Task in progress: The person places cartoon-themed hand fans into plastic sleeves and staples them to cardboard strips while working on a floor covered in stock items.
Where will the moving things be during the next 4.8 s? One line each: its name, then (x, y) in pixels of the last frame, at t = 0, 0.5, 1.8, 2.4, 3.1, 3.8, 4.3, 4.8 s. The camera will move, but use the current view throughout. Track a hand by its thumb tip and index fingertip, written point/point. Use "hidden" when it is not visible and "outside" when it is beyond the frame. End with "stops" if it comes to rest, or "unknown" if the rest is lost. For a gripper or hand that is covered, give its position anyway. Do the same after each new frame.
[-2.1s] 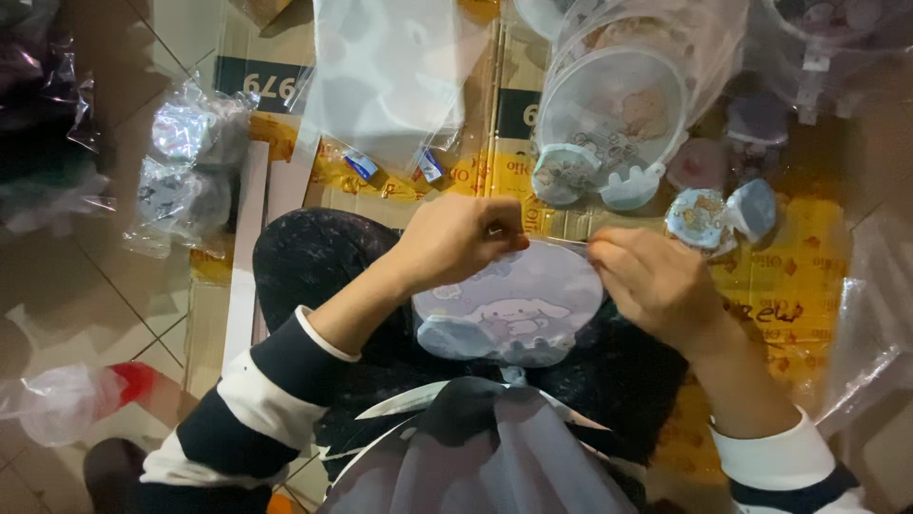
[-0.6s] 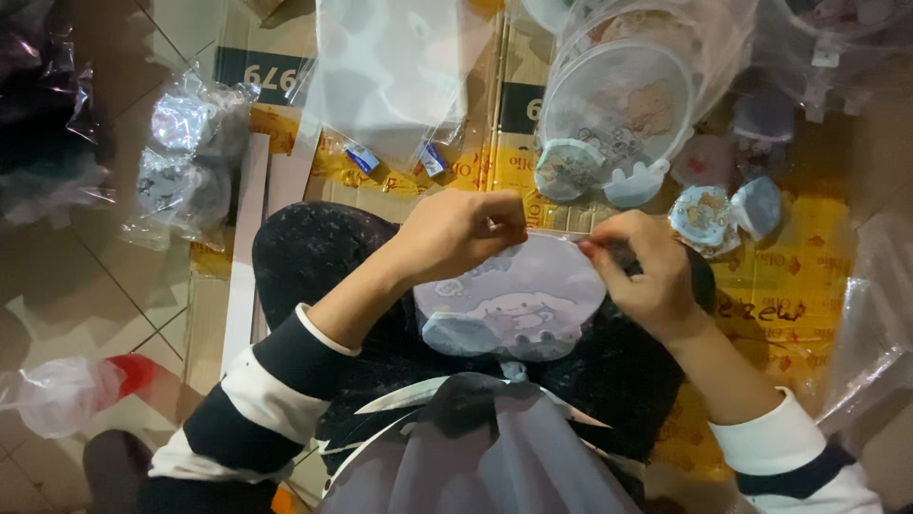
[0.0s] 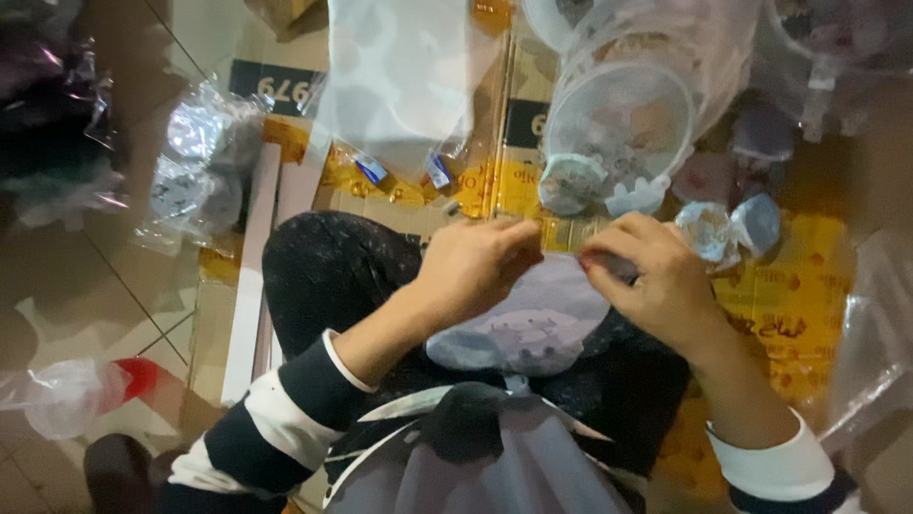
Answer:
lavender cartoon fan in clear plastic sleeve: (516, 314) (515, 312) (518, 317) (518, 318) (520, 310) (522, 280) (533, 259) (536, 259)
left hand: (535, 248)/(536, 250) (538, 246)/(538, 236) (485, 240)/(471, 228) (454, 233)/(437, 226) (523, 235)/(524, 234) (534, 194)/(534, 197) (552, 173)/(546, 173) (540, 173)/(553, 172)
right hand: (587, 266)/(587, 251) (566, 244)/(556, 240) (564, 250)/(553, 251) (564, 249)/(560, 252) (558, 237)/(553, 237) (634, 219)/(639, 211) (594, 184)/(586, 175) (597, 178)/(593, 176)

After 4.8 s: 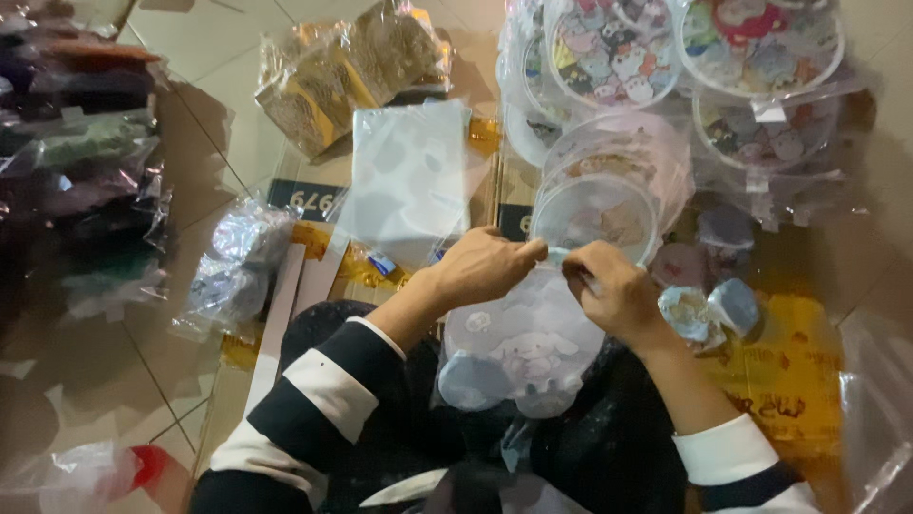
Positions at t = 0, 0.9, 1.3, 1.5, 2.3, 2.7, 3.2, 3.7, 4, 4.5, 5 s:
left hand: (522, 263)/(533, 262) (531, 284)/(535, 283) (482, 272)/(520, 240) (556, 297)/(547, 275) (541, 306)/(537, 299) (541, 298)/(544, 294) (541, 298)/(541, 293) (538, 312)/(543, 292) (532, 297)/(537, 287) (532, 287)/(542, 273) (532, 285)/(544, 280)
right hand: (570, 267)/(567, 265) (554, 283)/(556, 268) (571, 285)/(563, 281) (560, 279)/(555, 278) (572, 307)/(568, 309) (569, 297)/(560, 299) (571, 295)/(560, 297) (564, 295)/(558, 297) (568, 302)/(565, 294) (574, 289)/(567, 287) (563, 288)/(568, 283)

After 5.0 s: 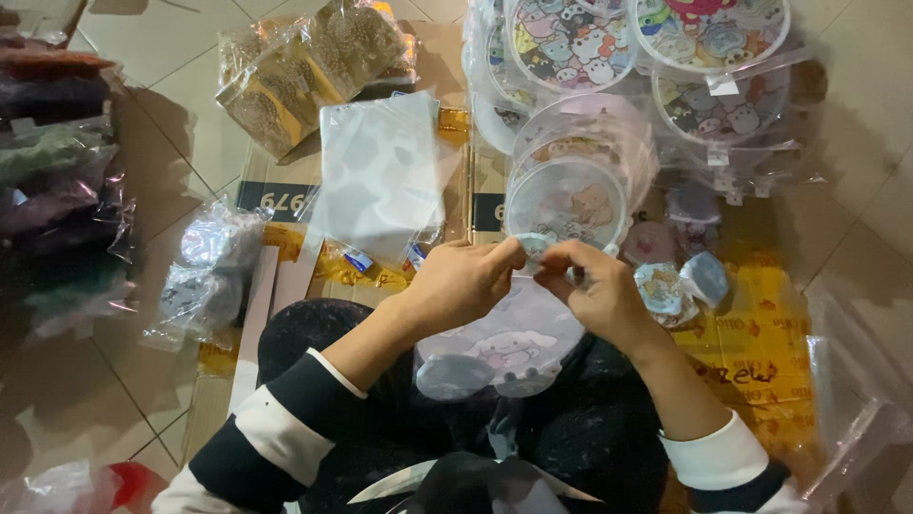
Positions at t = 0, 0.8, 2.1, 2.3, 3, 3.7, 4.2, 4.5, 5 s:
left hand: (505, 272)/(516, 267) (505, 266)/(503, 265) (508, 282)/(513, 273) (506, 282)/(512, 274) (486, 287)/(498, 282) (521, 282)/(519, 269) (508, 283)/(514, 273) (519, 280)/(516, 272) (518, 283)/(516, 281)
right hand: (536, 273)/(540, 268) (532, 274)/(529, 272) (524, 277)/(531, 283) (521, 277)/(525, 278) (530, 284)/(529, 282) stops

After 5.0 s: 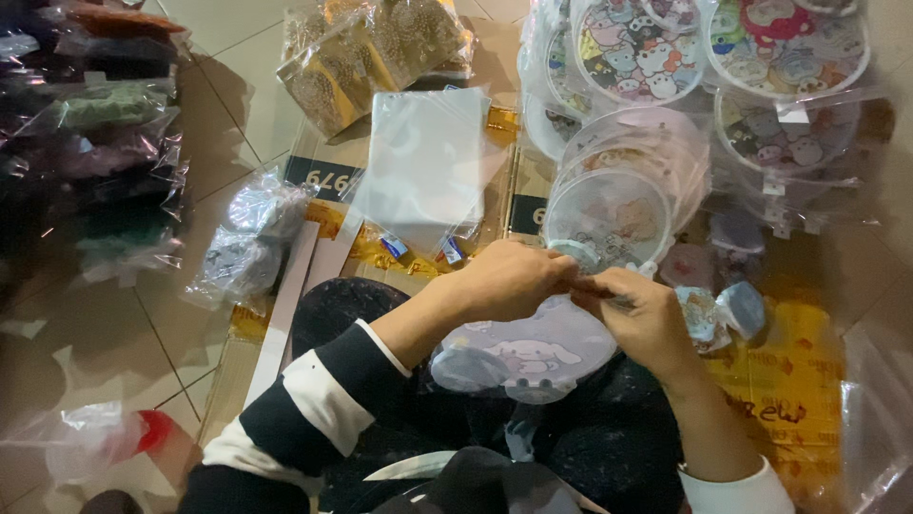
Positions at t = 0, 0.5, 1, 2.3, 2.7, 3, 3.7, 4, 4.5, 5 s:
left hand: (559, 284)/(557, 282) (553, 280)/(555, 276) (556, 282)/(551, 276) (577, 297)/(587, 289) (575, 290)/(589, 287) (568, 287)/(579, 281) (539, 286)/(556, 283) (531, 276)/(534, 269) (500, 254)/(515, 258) (561, 282)/(567, 250)
right hand: (578, 292)/(576, 289) (612, 308)/(608, 305) (625, 316)/(625, 313) (575, 294)/(574, 282) (579, 293)/(588, 296) (578, 286)/(581, 289) (581, 287)/(582, 290) (584, 286)/(585, 286) (578, 280)/(579, 281) (581, 272)/(579, 275)

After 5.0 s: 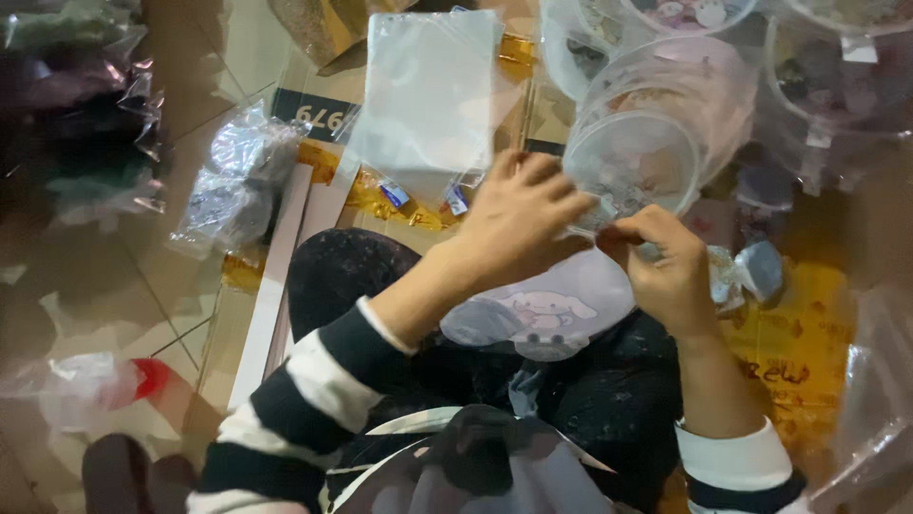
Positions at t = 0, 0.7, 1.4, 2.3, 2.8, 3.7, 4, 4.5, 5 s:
lavender cartoon fan in clear plastic sleeve: (539, 297) (599, 297) (609, 303) (598, 297) (590, 311) (539, 284) (532, 269) stops
long white cardboard strip: (322, 200) (322, 200) (325, 199) (122, 119) (403, 112) (729, 107) (676, 72) outside outside
left hand: (581, 240)/(592, 204) (351, 180)/(350, 174) (328, 239)/(323, 230) (222, 254)/(210, 232) (429, 234)/(428, 214) (510, 269)/(521, 239) (495, 222)/(515, 188) outside outside
right hand: (604, 228)/(601, 232) (701, 273)/(706, 269) (708, 282)/(712, 278) (688, 270)/(691, 269) (684, 300)/(685, 297) (609, 236)/(613, 219) (608, 216)/(611, 220) (574, 240)/(570, 223) (574, 240)/(573, 230)

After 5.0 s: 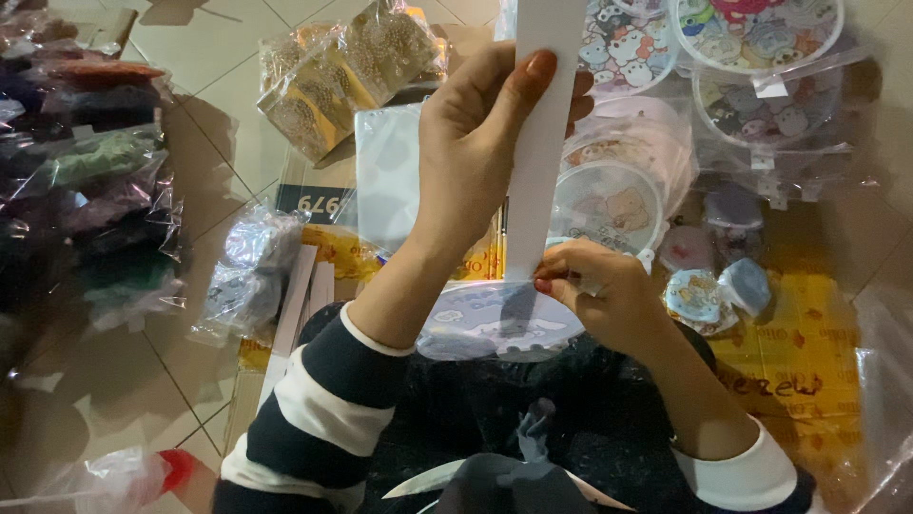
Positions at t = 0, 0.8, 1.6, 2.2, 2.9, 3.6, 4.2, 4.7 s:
lavender cartoon fan in clear plastic sleeve: (502, 317) (503, 320) (537, 316) (542, 293) stops
long white cardboard strip: (539, 150) (534, 155) (550, 201) (549, 190) (543, 189) stops
left hand: (543, 66)/(563, 64) (532, 66)/(555, 87) (556, 196)/(547, 205) (552, 206)/(529, 216) (545, 180)/(520, 193) (536, 182)/(525, 193) (525, 185)/(517, 204) (523, 199)/(528, 200)
right hand: (540, 287)/(537, 279) (546, 288)/(541, 276) (577, 224)/(567, 224) (560, 205)/(563, 200) (554, 193)/(556, 190) (561, 187)/(564, 187) (556, 178)/(564, 182) (555, 174)/(563, 173)

